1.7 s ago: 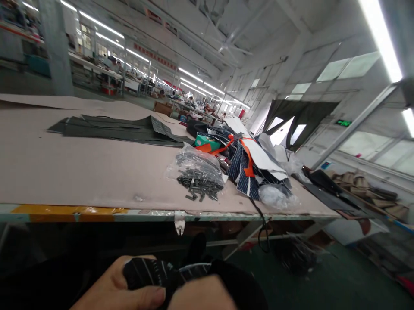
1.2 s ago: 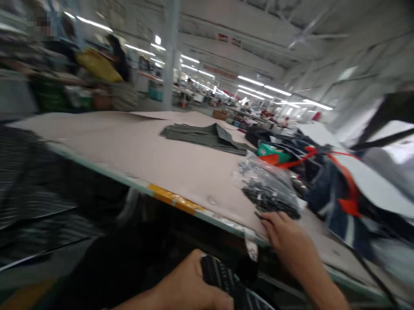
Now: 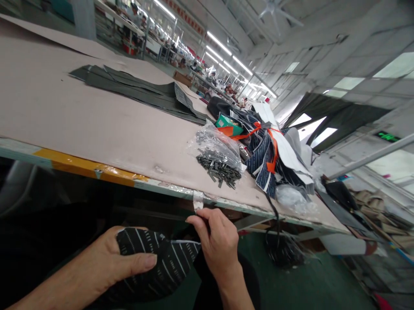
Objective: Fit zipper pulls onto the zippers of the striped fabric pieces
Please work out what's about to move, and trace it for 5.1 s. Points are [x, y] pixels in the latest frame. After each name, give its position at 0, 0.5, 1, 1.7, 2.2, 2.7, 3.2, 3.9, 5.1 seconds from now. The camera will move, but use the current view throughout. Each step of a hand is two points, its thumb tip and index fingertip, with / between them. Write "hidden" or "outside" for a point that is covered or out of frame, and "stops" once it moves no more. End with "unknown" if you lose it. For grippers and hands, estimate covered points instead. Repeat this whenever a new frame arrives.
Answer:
dark striped fabric piece with zipper: [160, 263] [171, 267] [171, 265] [182, 246] [186, 240] [186, 240] [187, 239] [190, 234] [189, 239]
left hand: [161, 258]/[169, 249] [179, 254]/[173, 263] [191, 236]/[181, 248] [199, 226]/[192, 227] [202, 219]/[204, 218] [203, 221]/[203, 219] [204, 217]/[200, 224] [206, 214]/[198, 222] [199, 222]/[197, 213]
right hand: [194, 216]/[194, 217] [199, 247]/[199, 226] [199, 264]/[192, 265] [210, 226]/[206, 245] [206, 222]/[204, 238] [205, 221]/[203, 237] [206, 220]/[204, 236] [206, 214]/[202, 219] [205, 221]/[199, 221]

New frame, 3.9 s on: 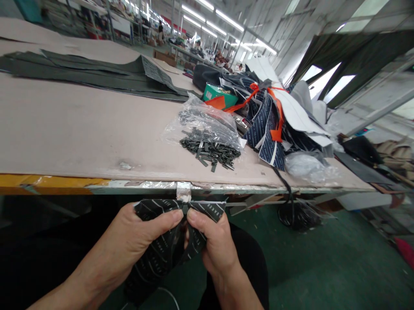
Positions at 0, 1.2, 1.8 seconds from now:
left hand: [189, 212]/[184, 222] [180, 225]/[181, 210] [185, 214]/[183, 212]
right hand: [190, 212]/[189, 217] [189, 221]/[186, 219] [189, 215]/[187, 211]

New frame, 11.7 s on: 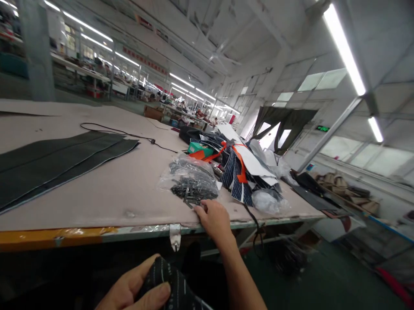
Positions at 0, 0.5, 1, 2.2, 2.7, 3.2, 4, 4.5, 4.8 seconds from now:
dark striped fabric piece with zipper: hidden hidden outside outside outside outside [167, 308] [165, 294] [165, 287]
small dark zipper pull: [193, 207] [201, 209] [201, 262] [182, 258] [178, 250] [177, 247] stops
right hand: [197, 206]/[199, 204] [204, 204]/[202, 206] [203, 246]/[200, 258] [177, 255]/[185, 270] [174, 247]/[181, 264] [164, 245]/[181, 262] [182, 293]/[179, 295] [177, 290]/[178, 288] [188, 273]/[183, 282]

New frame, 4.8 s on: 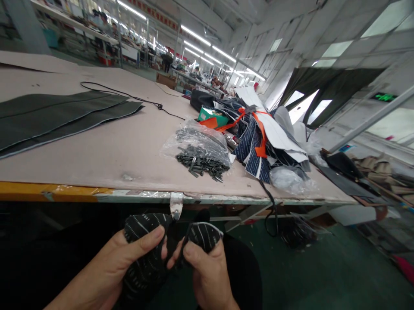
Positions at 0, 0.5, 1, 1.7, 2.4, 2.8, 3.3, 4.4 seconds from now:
left hand: [167, 226]/[162, 252] [168, 224]/[155, 251] [174, 225]/[165, 242] [176, 222]/[171, 238] [174, 223]/[163, 248] [174, 221]/[164, 249] [174, 221]/[165, 248] [175, 222]/[168, 244]
right hand: [183, 249]/[176, 258] [183, 232]/[183, 252] [182, 227]/[182, 249] [182, 225]/[181, 241] [179, 228]/[179, 243] [181, 227]/[181, 241] [181, 227]/[179, 240] [181, 221]/[181, 238]

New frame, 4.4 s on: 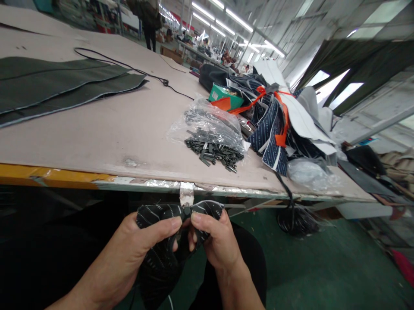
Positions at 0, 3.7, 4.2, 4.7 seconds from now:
small dark zipper pull: hidden [218, 165] [210, 166] [189, 221]
right hand: [192, 216]/[192, 234] [224, 166]/[220, 168] [216, 163]/[216, 165] [188, 222]/[191, 224]

